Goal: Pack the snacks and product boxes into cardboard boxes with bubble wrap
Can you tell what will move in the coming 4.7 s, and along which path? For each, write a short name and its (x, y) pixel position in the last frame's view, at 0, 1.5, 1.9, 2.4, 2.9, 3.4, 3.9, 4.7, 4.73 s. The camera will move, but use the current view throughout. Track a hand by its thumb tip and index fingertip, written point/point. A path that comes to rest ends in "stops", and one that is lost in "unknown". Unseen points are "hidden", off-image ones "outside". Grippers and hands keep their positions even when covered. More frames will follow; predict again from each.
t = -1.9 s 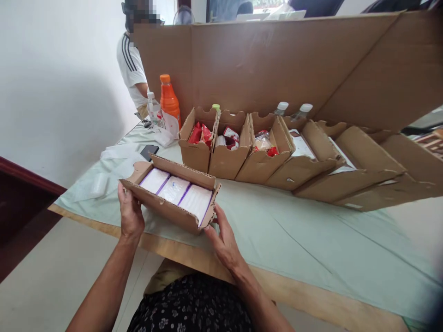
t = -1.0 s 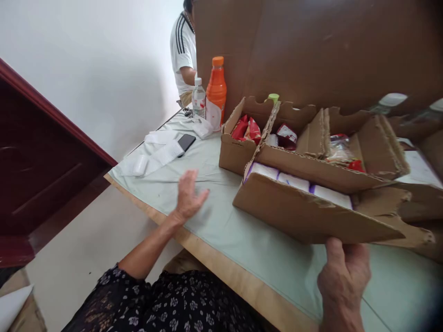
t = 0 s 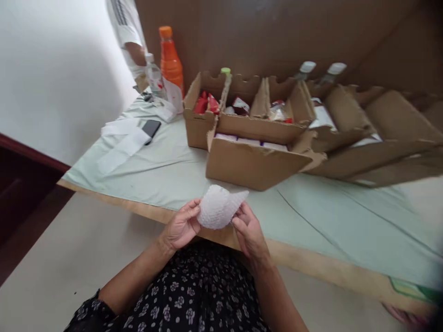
long bubble wrap strip: (220, 207) (232, 216) (235, 211) (221, 209) (219, 203) (225, 208) (227, 209) (222, 211) (222, 213)
left hand: (199, 205)/(203, 199) (180, 195)/(181, 186) (218, 216)/(224, 204) (219, 197)/(220, 182) (204, 202)/(209, 190) (210, 210)/(212, 209) (210, 211)/(212, 211) (190, 203)/(192, 200) (191, 204)/(192, 200)
right hand: (234, 216)/(232, 199) (294, 231)/(293, 231) (279, 221)/(282, 227) (238, 207)/(237, 202) (227, 211)/(221, 202) (247, 207)/(245, 201) (245, 203)/(247, 206) (248, 217)/(252, 202) (249, 219)/(253, 203)

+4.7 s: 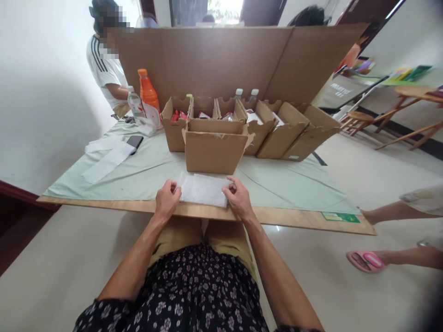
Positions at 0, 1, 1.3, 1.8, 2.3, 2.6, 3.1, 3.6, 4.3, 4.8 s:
cardboard box of purple-and-white cartons: (215, 148) (215, 148) (215, 148) (215, 148) (215, 148) (218, 147) (221, 157) (213, 160) (139, 145) (156, 125)
long bubble wrap strip: (204, 189) (221, 132) (221, 131) (222, 131) (222, 129) (222, 129) (222, 138) (210, 148) (138, 134) (159, 113)
left hand: (178, 188)/(178, 185) (195, 129)/(201, 128) (196, 128)/(200, 129) (200, 123)/(201, 121) (202, 119)/(202, 120) (198, 148)/(190, 142) (204, 163)/(190, 146) (195, 178)/(175, 161) (161, 169)/(134, 155) (172, 147)/(155, 133)
right hand: (223, 188)/(225, 178) (238, 129)/(245, 125) (244, 125)/(244, 129) (244, 126)/(244, 127) (243, 128)/(245, 126) (239, 149)/(240, 145) (245, 165)/(245, 159) (233, 167)/(238, 160) (159, 142)/(159, 134) (174, 163)/(169, 157)

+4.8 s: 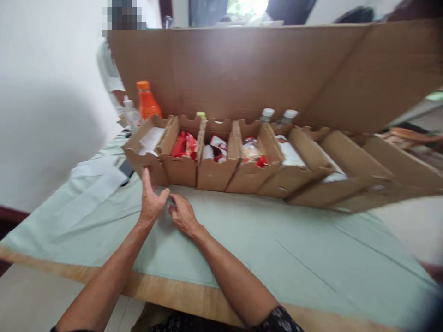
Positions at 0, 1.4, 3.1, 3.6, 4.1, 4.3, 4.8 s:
bunch of bubble wrap: hidden hidden (252, 258) (236, 256) (233, 260) (242, 274) (225, 244)
folded bubble wrap piece: hidden hidden hidden (292, 160) (305, 161) (293, 201) hidden
left hand: (165, 188)/(144, 166) (192, 225)/(186, 212) (240, 264)/(256, 268) (221, 239)/(227, 225) (223, 245)/(228, 238) (230, 262)/(235, 259) (215, 238)/(207, 210)
right hand: (167, 206)/(162, 196) (370, 193)/(363, 183) (403, 202)/(380, 207) (306, 164)/(289, 161) (321, 153)/(312, 156) (321, 198)/(311, 206) (257, 165)/(248, 162)

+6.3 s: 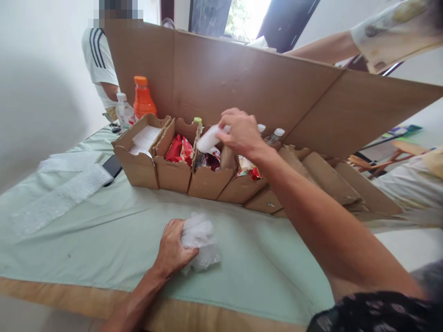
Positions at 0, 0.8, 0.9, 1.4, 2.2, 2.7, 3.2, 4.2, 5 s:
long bubble wrap strip: (145, 139) (145, 139) (145, 139) (145, 139) (140, 139) (136, 114) (120, 141) (100, 178) (102, 178)
bunch of bubble wrap: (199, 243) (172, 238) (171, 237) (175, 242) (154, 243) (150, 243) outside (40, 188) outside
left hand: (189, 242)/(190, 227) (170, 239)/(160, 208) (171, 239)/(163, 210) (168, 235)/(167, 220) (157, 255)/(158, 228) (154, 252)/(154, 226) (44, 219)/(17, 196) (60, 186)/(60, 161) outside/(2, 198)
right hand: (219, 132)/(217, 130) (183, 158)/(177, 161) (181, 158)/(176, 160) (182, 157)/(176, 159) (141, 145)/(144, 138) (140, 113)/(145, 122) unknown

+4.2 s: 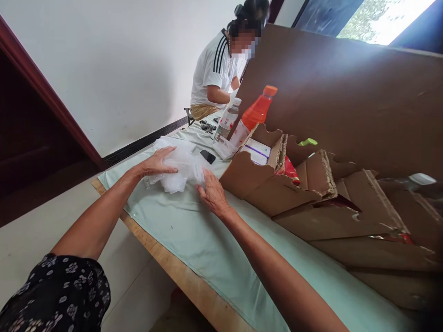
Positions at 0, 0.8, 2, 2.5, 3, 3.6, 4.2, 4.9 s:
cardboard box of red and pink snack packets: outside outside outside outside outside outside outside (368, 295)
bunch of bubble wrap: (173, 170) (158, 182) (189, 167) stops
left hand: (178, 170)/(175, 147) (144, 184)/(143, 165) (274, 315)/(278, 280) outside outside outside outside outside
right hand: (198, 185)/(202, 168) (201, 193)/(206, 174) outside outside outside unknown

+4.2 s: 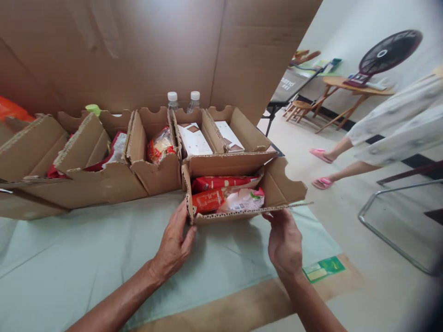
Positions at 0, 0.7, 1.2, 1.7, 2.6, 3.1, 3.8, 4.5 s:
cardboard box of red and pink snack packets: (239, 189) (214, 183) stops
wide bubble wrap sheet: hidden outside outside hidden (45, 301) (81, 302) (111, 285) outside
left hand: (192, 224)/(193, 201) outside/(169, 309) outside outside outside/(55, 324) (73, 318)/(83, 307) (80, 289)/(85, 286) outside

